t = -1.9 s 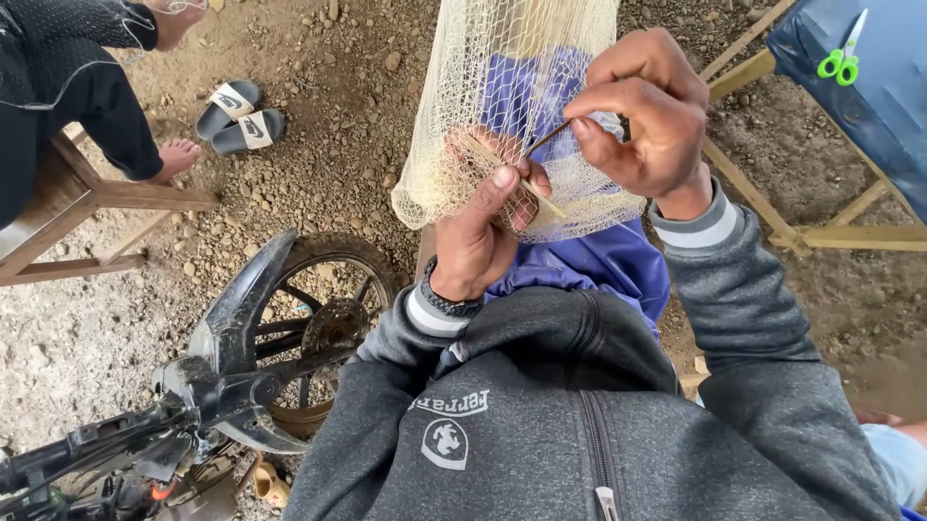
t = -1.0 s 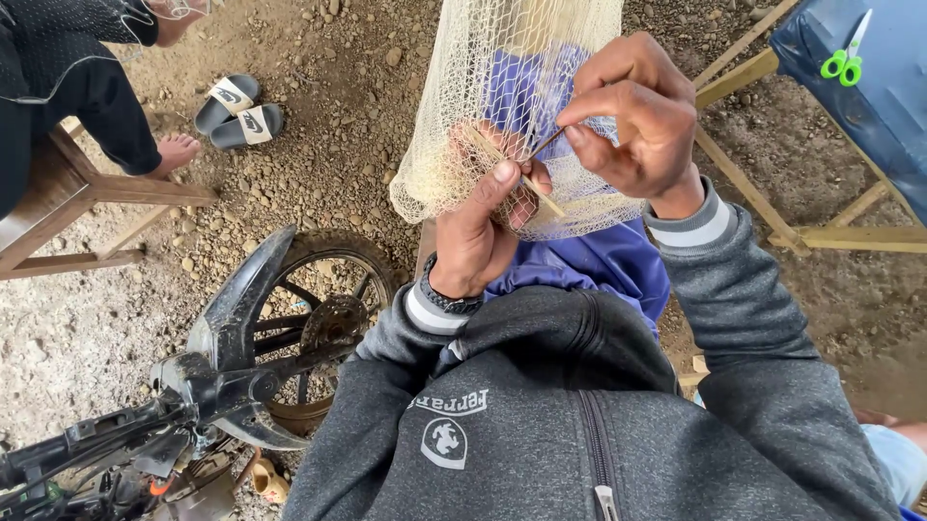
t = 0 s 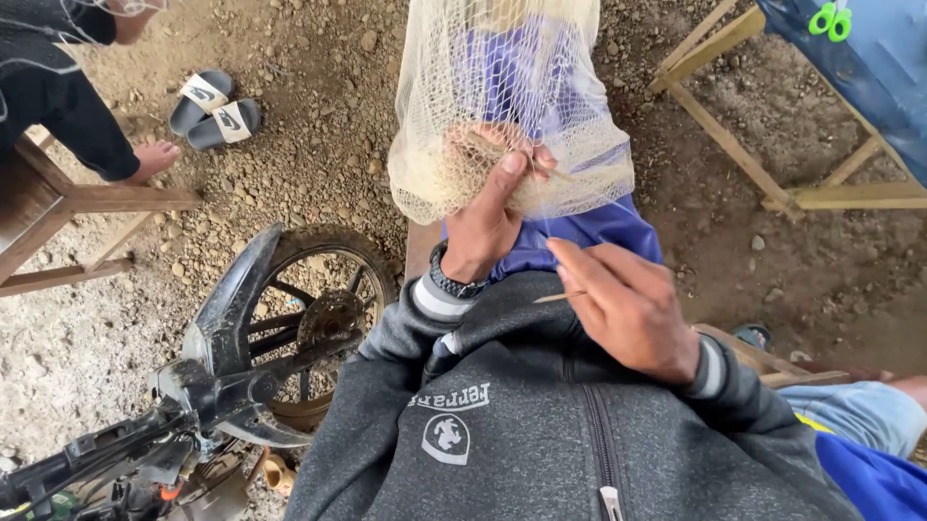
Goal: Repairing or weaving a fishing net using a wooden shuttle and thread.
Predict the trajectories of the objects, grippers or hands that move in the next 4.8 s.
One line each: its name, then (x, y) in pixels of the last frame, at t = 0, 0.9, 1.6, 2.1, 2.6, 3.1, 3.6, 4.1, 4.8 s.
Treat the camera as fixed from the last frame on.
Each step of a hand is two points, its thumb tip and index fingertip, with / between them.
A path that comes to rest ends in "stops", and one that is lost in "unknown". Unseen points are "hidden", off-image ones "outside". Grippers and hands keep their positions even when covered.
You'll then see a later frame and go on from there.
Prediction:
wooden netting shuttle with thread: (616, 289) (597, 308) (626, 106) (567, 154) (706, 356) (578, 293) (727, 143) (643, 66) (581, 76)
flat wooden mesh gauge stick: (519, 156) (533, 171) (534, 177) (529, 177) (510, 141) (517, 170) (524, 163) (487, 132) (494, 138)
left hand: (516, 162)/(540, 154) (542, 209)/(566, 190) (523, 174)/(558, 178) (529, 194)/(544, 170) (506, 147)/(549, 146) (507, 168)/(549, 170) (515, 164)/(545, 154) (480, 130)/(515, 135) (484, 169)/(497, 133)
right hand: (565, 266)/(544, 244) (530, 336)/(541, 256) (610, 111)/(622, 100) (590, 256)/(528, 176) (668, 397)/(684, 391) (546, 271)/(516, 251) (673, 99)/(661, 126) (570, 54)/(571, 49) (552, 79)/(558, 75)

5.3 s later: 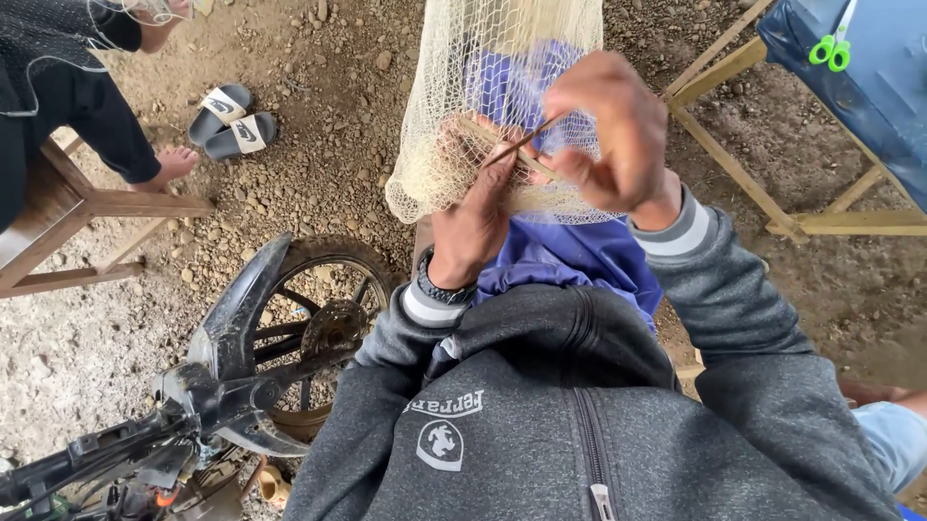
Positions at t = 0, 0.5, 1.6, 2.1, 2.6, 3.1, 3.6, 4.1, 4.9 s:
wooden netting shuttle with thread: (558, 119) (802, 304) (483, 352) (615, 102) (580, 108) (563, 117) (658, 300) (633, 287) (590, 328)
flat wooden mesh gauge stick: (507, 149) (516, 137) (507, 179) (506, 165) (505, 168) (502, 165) (500, 158) (522, 167) (536, 176)
left hand: (494, 185)/(509, 152) (502, 168)/(516, 145) (530, 202)/(550, 188) (509, 166)/(537, 182) (504, 165)/(527, 171) (502, 165)/(527, 176) (511, 163)/(539, 175) (527, 178)/(555, 171) (549, 211)/(581, 198)
right hand: (546, 150)/(537, 115) (842, 321)/(812, 300) (473, 384)/(440, 354) (599, 119)/(597, 99) (565, 117)/(566, 110) (554, 124)/(555, 118) (645, 277)/(632, 276) (602, 268)/(581, 237) (545, 356)/(550, 275)

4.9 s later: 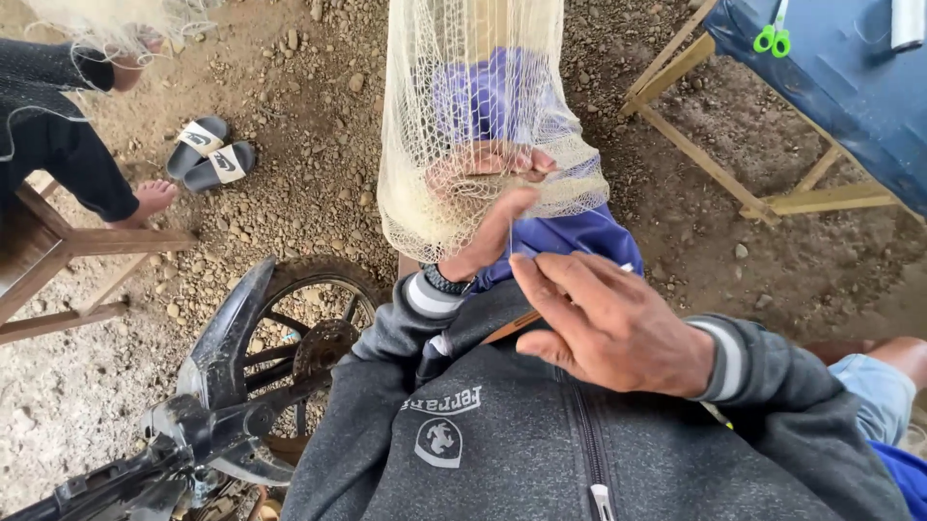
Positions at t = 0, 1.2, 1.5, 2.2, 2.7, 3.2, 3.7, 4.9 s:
wooden netting shuttle with thread: (558, 304) (488, 201) (685, 223) (614, 231) (577, 102) (539, 120) (534, 123) (613, 255)
flat wooden mesh gauge stick: (504, 175) (491, 166) (485, 155) (486, 166) (477, 152) (469, 154) (469, 160) (481, 160)
cream fishing net: (482, 127) (468, 121) (463, 117) (464, 120) (461, 118) (460, 116) (458, 116) (477, 123)
left hand: (519, 207)/(549, 192) (479, 186)/(506, 198) (500, 179)/(500, 155) (479, 162)/(509, 159) (473, 153)/(509, 158) (460, 160)/(504, 170) (461, 159)/(503, 169) (493, 179)/(529, 171)
right hand: (518, 335)/(516, 258) (474, 227)/(511, 236) (629, 218)/(640, 208) (562, 223)/(557, 225) (541, 63)/(543, 94) (504, 117)/(509, 126) (507, 118)/(514, 123) (578, 236)/(564, 209)

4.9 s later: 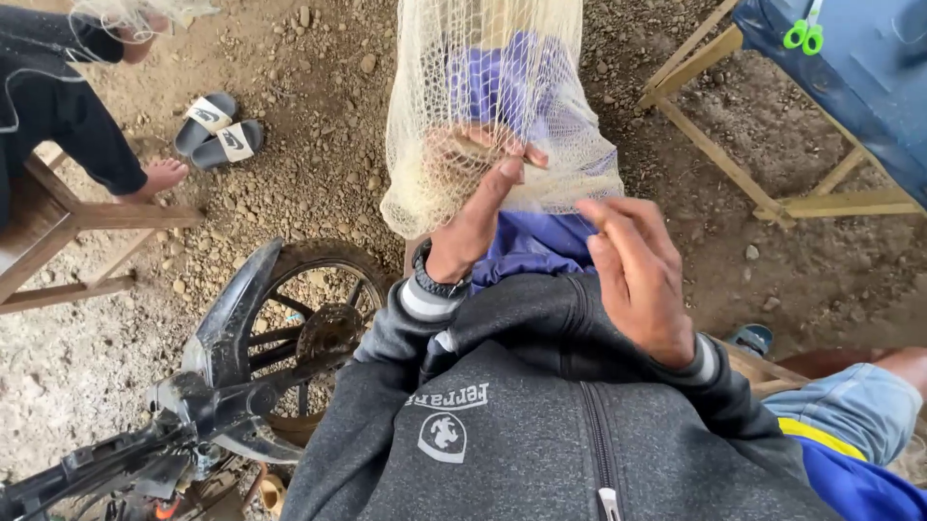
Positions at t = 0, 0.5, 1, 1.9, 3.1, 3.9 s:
wooden netting shuttle with thread: (630, 260) (490, 291) (574, 119) (524, 161) (481, 369) (631, 88)
flat wooden mesh gauge stick: (495, 155) (490, 195) (488, 171) (474, 158) (491, 167) (462, 152)
cream fishing net: (492, 116) (494, 133) (480, 122) (477, 118) (491, 121) (474, 120)
left hand: (507, 175)/(544, 168) (509, 207)/(523, 181) (498, 174)/(517, 189) (503, 195)/(538, 194) (511, 188)/(535, 172) (472, 174)/(514, 164)
right hand: (594, 240)/(581, 211) (447, 325)/(445, 275) (552, 125)/(555, 121) (488, 206)/(481, 182) (505, 389)/(440, 368) (577, 116)/(571, 100)

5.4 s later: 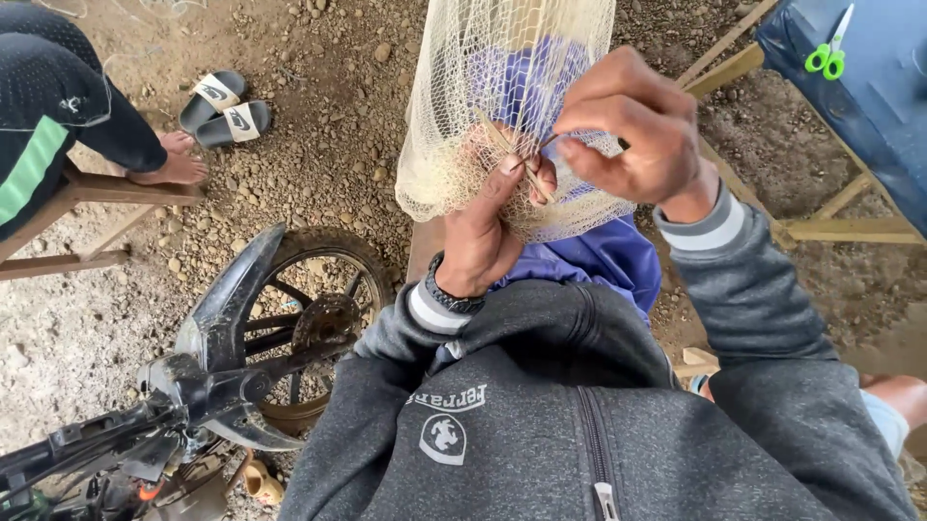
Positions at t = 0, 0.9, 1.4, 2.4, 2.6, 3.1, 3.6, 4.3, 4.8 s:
wooden netting shuttle with thread: (594, 120) (733, 97) (709, 88) (634, 65) (627, 66) (561, 82) (759, 208) (649, 74) (581, 54)
flat wooden mesh gauge stick: (514, 156) (522, 119) (526, 100) (519, 104) (521, 104) (513, 92) (533, 103) (527, 113) (518, 118)
cream fishing net: (510, 119) (516, 104) (515, 97) (513, 102) (513, 101) (502, 98) (514, 99) (514, 105) (497, 108)
left hand: (515, 164)/(545, 178) (531, 150)/(551, 127) (515, 153)/(530, 114) (519, 151)/(521, 104) (513, 150)/(531, 119) (518, 124)/(531, 92) (532, 133)/(548, 105) (517, 178)/(526, 122) (572, 119)/(581, 122)
right hand: (563, 143)/(560, 130) (756, 98)/(712, 86) (668, 101)/(644, 77) (628, 45)/(601, 68) (627, 50)/(597, 71) (518, 136)/(501, 61) (788, 239)/(720, 178) (618, 52)/(610, 89) (529, 72)/(595, 83)

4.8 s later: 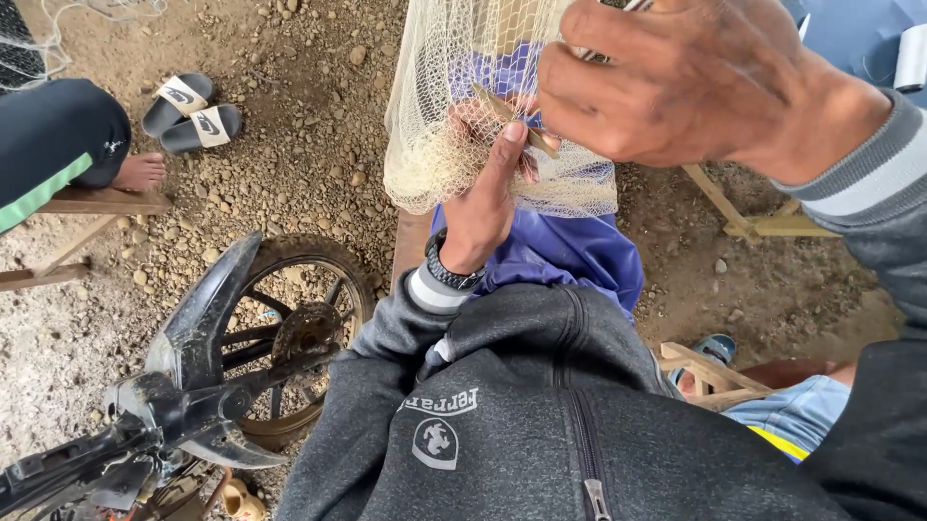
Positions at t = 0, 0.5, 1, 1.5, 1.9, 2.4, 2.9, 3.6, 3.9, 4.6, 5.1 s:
wooden netting shuttle with thread: (587, 58) (567, 81) (583, 80) (580, 84) (569, 159) (721, 249) (608, 275) (620, 280) (590, 272) (629, 285) (620, 121)
flat wooden mesh gauge stick: (514, 120) (537, 143) (552, 175) (545, 145) (538, 117) (537, 128) (540, 167) (486, 143) (502, 144) (526, 163) (524, 176)
cream fishing net: (492, 110) (490, 110) (488, 107) (487, 100) (490, 90) (520, 107) (518, 124) (509, 117) (511, 114) (521, 122) (510, 124)
left hand: (567, 122)/(578, 125) (521, 149)/(556, 151) (525, 163)/(557, 140) (534, 160)/(557, 139) (532, 125)/(557, 112) (541, 139)/(570, 141) (560, 161)/(579, 146) (500, 155)/(523, 151) (508, 152)/(531, 149) (534, 176)/(567, 179) (525, 177)/(548, 181)
right hand: (534, 75)/(600, 87) (537, 136)/(568, 121) (543, 137)/(566, 133) (550, 160)/(571, 137) (558, 201)/(561, 191) (738, 252)/(694, 223) (571, 245)/(551, 236) (576, 260)/(562, 242) (551, 260)/(536, 246) (586, 313)/(566, 266) (589, 136)/(593, 135)

